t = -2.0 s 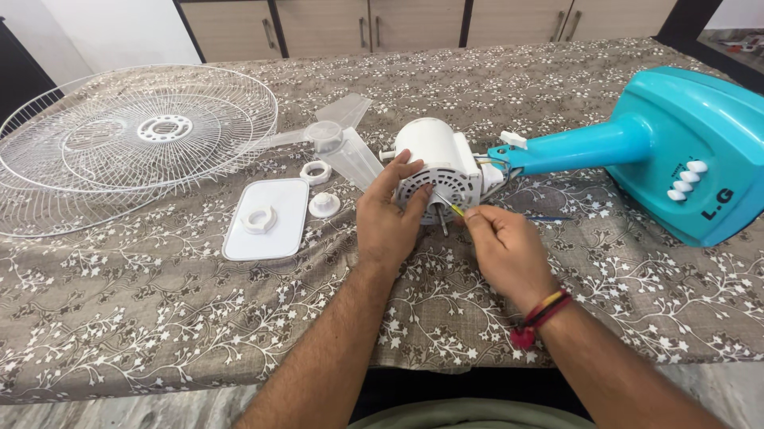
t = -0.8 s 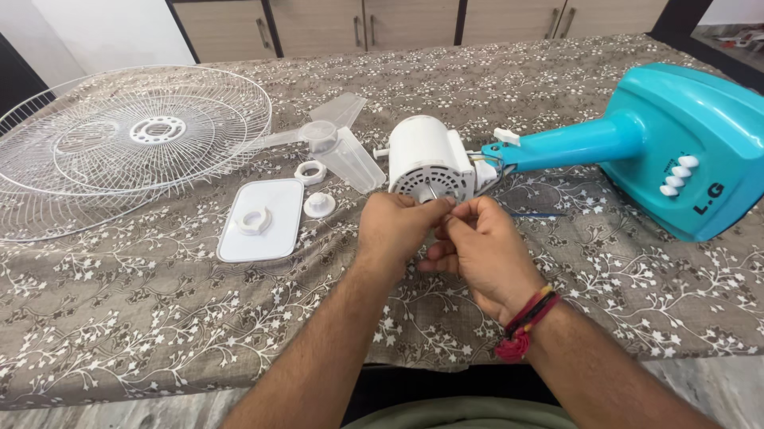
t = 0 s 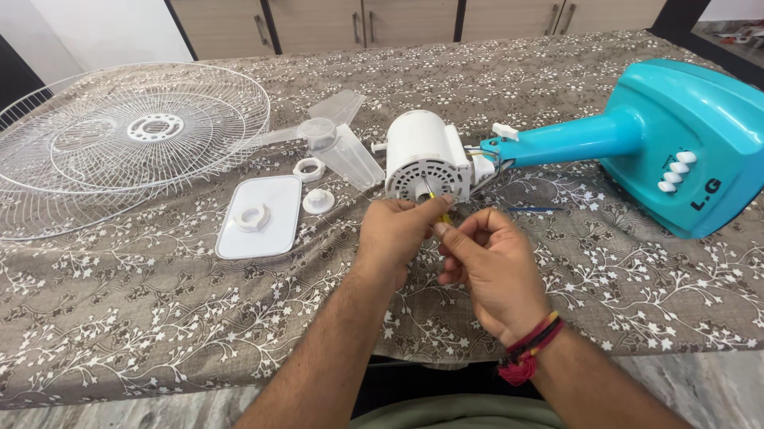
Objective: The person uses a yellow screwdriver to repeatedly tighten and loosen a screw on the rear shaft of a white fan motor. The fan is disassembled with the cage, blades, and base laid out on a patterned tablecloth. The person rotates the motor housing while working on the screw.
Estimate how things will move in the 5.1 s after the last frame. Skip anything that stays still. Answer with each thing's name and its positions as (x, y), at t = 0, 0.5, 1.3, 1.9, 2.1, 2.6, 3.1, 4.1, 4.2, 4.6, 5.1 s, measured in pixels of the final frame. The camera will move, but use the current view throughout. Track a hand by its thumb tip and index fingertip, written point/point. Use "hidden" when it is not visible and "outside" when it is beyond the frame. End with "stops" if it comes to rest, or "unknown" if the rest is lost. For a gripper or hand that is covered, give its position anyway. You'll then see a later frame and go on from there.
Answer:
yellow screwdriver: (442, 217) (433, 219) (436, 218) (437, 212) (439, 217) (434, 216) (430, 216) (433, 209) (432, 214) (432, 229) (466, 198)
left hand: (445, 200)/(434, 227) (439, 193)/(437, 221) (438, 193)/(435, 226) (435, 192)/(441, 217) (439, 197)/(433, 230) (433, 194)/(428, 228) (438, 196)/(427, 230) (431, 193)/(430, 222) (438, 195)/(432, 224) (433, 198)/(434, 230) (409, 191)/(417, 215)
right hand: (445, 226)/(456, 233) (440, 225)/(446, 231) (436, 230)/(447, 223) (452, 229)/(438, 224) (439, 227)/(453, 223) (432, 228)/(441, 227) (438, 226)/(444, 223) (439, 230)/(432, 222) (434, 229)/(432, 223) (432, 244)/(427, 228) (472, 232)/(471, 221)

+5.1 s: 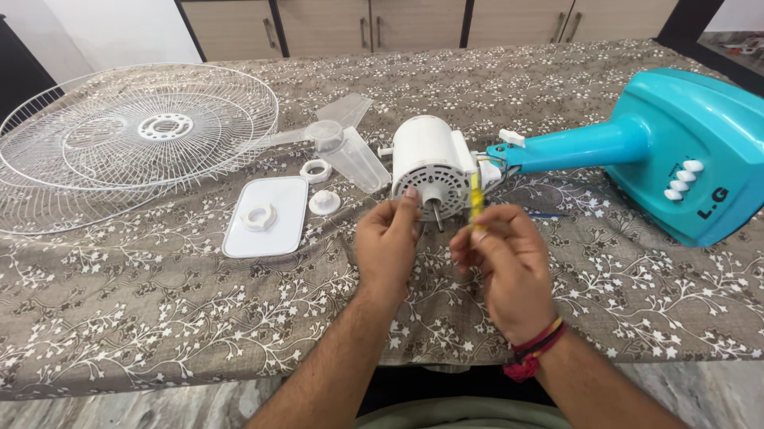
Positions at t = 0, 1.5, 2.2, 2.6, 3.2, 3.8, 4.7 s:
yellow screwdriver: (475, 200) (466, 219) (465, 231) (462, 230) (466, 234) (468, 229) (472, 216)
left hand: (418, 192)/(426, 216) (429, 213)/(418, 230) (440, 213)/(429, 164) (441, 213)/(430, 165) (424, 202)/(401, 173) (414, 207)/(413, 173) (416, 208)/(415, 180)
right hand: (480, 234)/(480, 222) (487, 235)/(484, 233) (477, 230)/(464, 235) (472, 233)/(461, 233) (474, 226)/(468, 235) (479, 224)/(480, 227) (466, 219)/(471, 209)

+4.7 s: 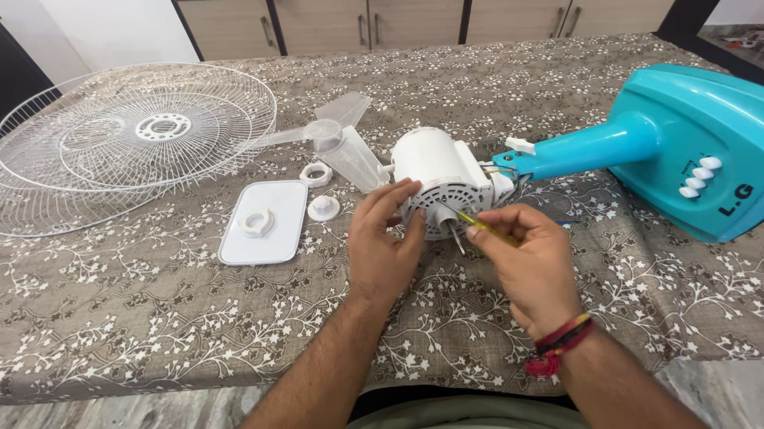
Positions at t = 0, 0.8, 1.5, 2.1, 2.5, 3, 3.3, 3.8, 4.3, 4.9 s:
yellow screwdriver: (477, 224) (478, 197) (476, 186) (477, 186) (479, 188) (489, 189) (495, 220) (465, 239) (464, 232) (470, 228)
left hand: (419, 216)/(417, 187) (425, 200)/(430, 171) (429, 197)/(431, 172) (438, 202)/(430, 174) (440, 203)/(431, 174) (441, 203)/(430, 172) (437, 200)/(432, 170) stops
right hand: (471, 228)/(476, 217) (488, 205)/(482, 199) (476, 191)/(478, 183) (478, 190)/(479, 186) (477, 190)/(478, 185) (475, 194)/(479, 184) (496, 227)/(490, 208) (476, 241)/(470, 251) (468, 236)/(469, 243) (465, 232)/(476, 229)

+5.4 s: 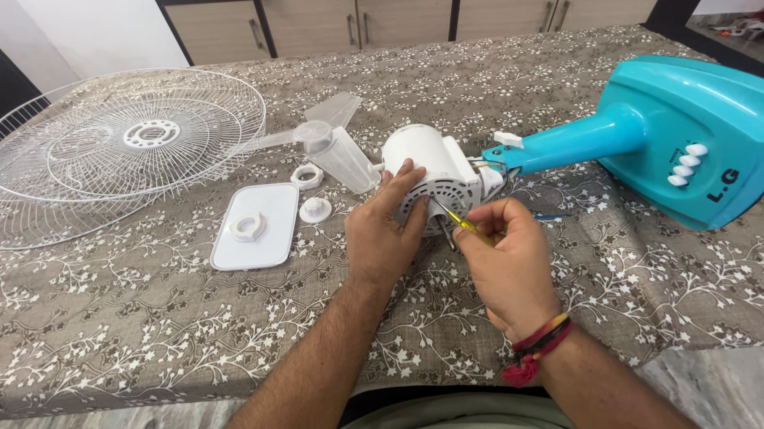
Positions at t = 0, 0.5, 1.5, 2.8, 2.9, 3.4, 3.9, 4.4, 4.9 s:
yellow screwdriver: (463, 224) (468, 227) (478, 223) (452, 193) (453, 194) (450, 193) (452, 194) (496, 204) (512, 210)
left hand: (425, 199)/(421, 168) (425, 198)/(421, 168) (424, 199)/(421, 168) (403, 198)/(418, 166) (403, 199)/(418, 166) (403, 199)/(418, 167) (403, 202)/(417, 168) (421, 208)/(432, 177) (417, 210)/(428, 204)
right hand: (456, 228)/(469, 218) (459, 228)/(457, 220) (466, 233)/(462, 223) (430, 197)/(454, 164) (430, 197)/(454, 163) (427, 198)/(452, 161) (427, 197)/(457, 162) (449, 213)/(474, 177) (469, 208)/(477, 193)

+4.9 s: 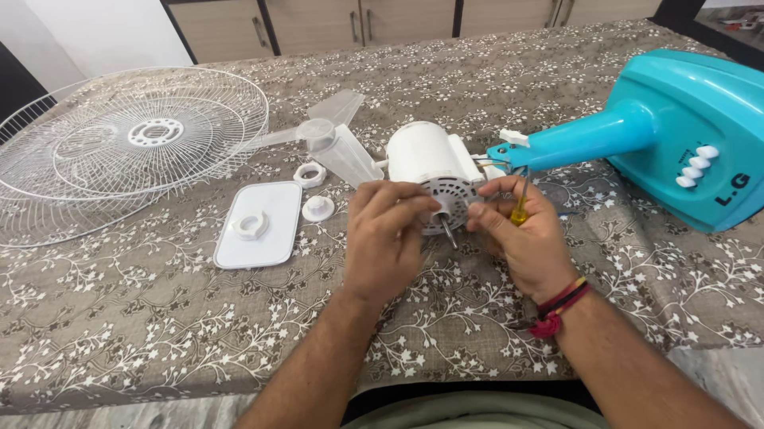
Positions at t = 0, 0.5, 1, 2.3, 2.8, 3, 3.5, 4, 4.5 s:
yellow screwdriver: (519, 211) (501, 225) (497, 227) (492, 206) (464, 233) (460, 236) (494, 197) (504, 131) (492, 156)
white fan motor housing: (433, 173) (432, 179) (432, 179) (429, 181) (433, 181) (430, 181) (441, 172) (450, 162) (445, 171)
left hand: (422, 211)/(434, 205) (281, 225)/(277, 215) (260, 224)/(251, 210) (406, 220)/(397, 187) (411, 236)/(387, 178) (405, 237)/(393, 172) (416, 230)/(396, 163) (469, 232)/(406, 120) (453, 225)/(409, 131)
right hand: (476, 209)/(483, 194) (460, 225)/(466, 210) (455, 230)/(459, 212) (482, 214)/(472, 213) (443, 236)/(455, 232) (438, 249)/(445, 225) (464, 193)/(463, 191) (469, 144)/(472, 151) (467, 174)/(476, 179)

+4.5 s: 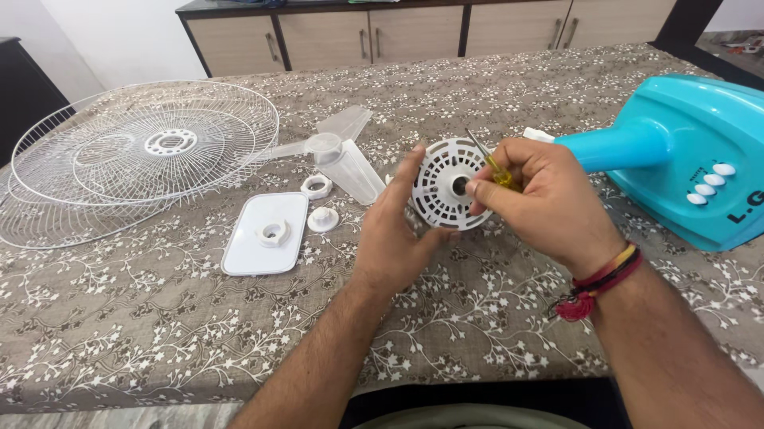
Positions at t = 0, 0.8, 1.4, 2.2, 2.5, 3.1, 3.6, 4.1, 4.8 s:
yellow screwdriver: (497, 170) (496, 240) (492, 235) (449, 244) (442, 260) (453, 271) stops
left hand: (457, 236)/(417, 144) (445, 259)/(396, 182) (434, 254)/(394, 195) (424, 236)/(409, 199) (426, 233)/(410, 214) (425, 227)/(412, 228) stops
right hand: (472, 186)/(480, 192) (480, 252)/(462, 257) (470, 248)/(454, 246) (460, 258)/(458, 244) (452, 282)/(441, 254) (468, 281)/(445, 287) (472, 281)/(448, 283) (471, 281)/(446, 284) (459, 259)/(446, 273)

